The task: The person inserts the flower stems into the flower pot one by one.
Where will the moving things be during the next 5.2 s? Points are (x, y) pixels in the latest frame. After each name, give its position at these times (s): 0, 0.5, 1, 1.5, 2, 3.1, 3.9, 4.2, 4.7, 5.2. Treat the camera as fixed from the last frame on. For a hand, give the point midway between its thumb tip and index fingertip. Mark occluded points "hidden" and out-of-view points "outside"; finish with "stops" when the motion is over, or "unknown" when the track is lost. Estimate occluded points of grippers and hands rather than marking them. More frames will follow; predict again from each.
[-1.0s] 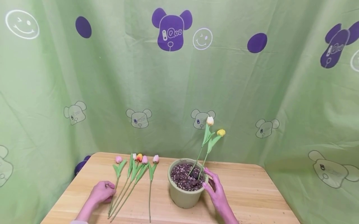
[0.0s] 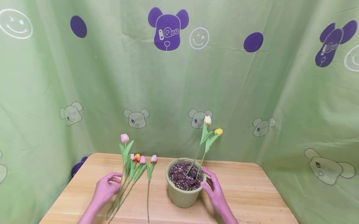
pink artificial tulip: (124, 165) (134, 158) (149, 150) (164, 142) (173, 137) (183, 137) (182, 139) (184, 138) stops
left hand: (131, 179) (141, 173) (156, 166) (172, 157) (183, 152) (192, 151) (192, 151) (192, 150) (192, 152) (192, 154)

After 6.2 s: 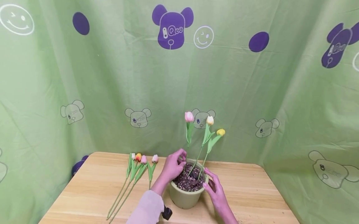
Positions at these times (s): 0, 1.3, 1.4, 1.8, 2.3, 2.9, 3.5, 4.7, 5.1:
left hand: (195, 159) (197, 159) (196, 159) (196, 160) (196, 161) (195, 162) (196, 161) (190, 155) (171, 154)

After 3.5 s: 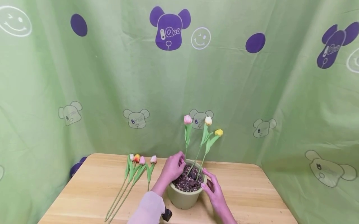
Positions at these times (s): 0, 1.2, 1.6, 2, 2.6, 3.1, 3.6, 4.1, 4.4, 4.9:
white artificial tulip: (126, 177) (126, 177) (126, 177) (126, 177) (126, 177) (124, 180) (122, 180) (125, 173) (129, 167) (142, 156)
left hand: (194, 161) (188, 155) (170, 154) (141, 171) (130, 188) (130, 190) (130, 188) (132, 183) (135, 179) (147, 171)

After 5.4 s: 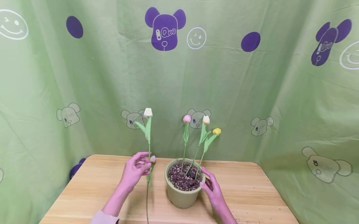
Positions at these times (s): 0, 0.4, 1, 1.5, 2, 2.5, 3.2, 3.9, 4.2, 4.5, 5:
white artificial tulip: (149, 143) (156, 135) (164, 134) (169, 137) (172, 140) (173, 143) (172, 146) (172, 145) (173, 146) stops
left hand: (160, 158) (168, 150) (177, 147) (181, 150) (182, 152) (183, 155) (183, 160) (184, 157) (184, 158) stops

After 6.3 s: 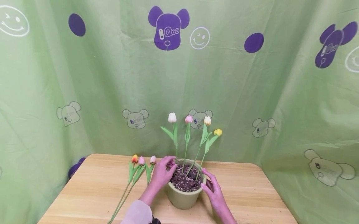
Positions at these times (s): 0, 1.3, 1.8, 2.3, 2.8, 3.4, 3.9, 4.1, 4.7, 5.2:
orange-yellow artificial tulip: (130, 181) (130, 181) (130, 181) (130, 181) (130, 181) (130, 181) (127, 183) (128, 184) (123, 169) (132, 160)
left hand: (186, 161) (176, 158) (153, 167) (136, 180) (134, 188) (134, 189) (132, 193) (133, 194) (132, 182) (141, 173)

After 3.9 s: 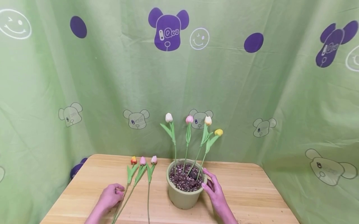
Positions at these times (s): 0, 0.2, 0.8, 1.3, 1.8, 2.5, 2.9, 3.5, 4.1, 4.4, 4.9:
orange-yellow artificial tulip: (128, 183) (129, 183) (124, 168) (131, 160) (151, 149) (174, 139) (185, 140) (188, 145) (189, 147) (189, 148) (189, 153)
left hand: (133, 192) (134, 194) (133, 182) (142, 173) (160, 164) (184, 153) (193, 152) (194, 156) (195, 159) (195, 160) (196, 164)

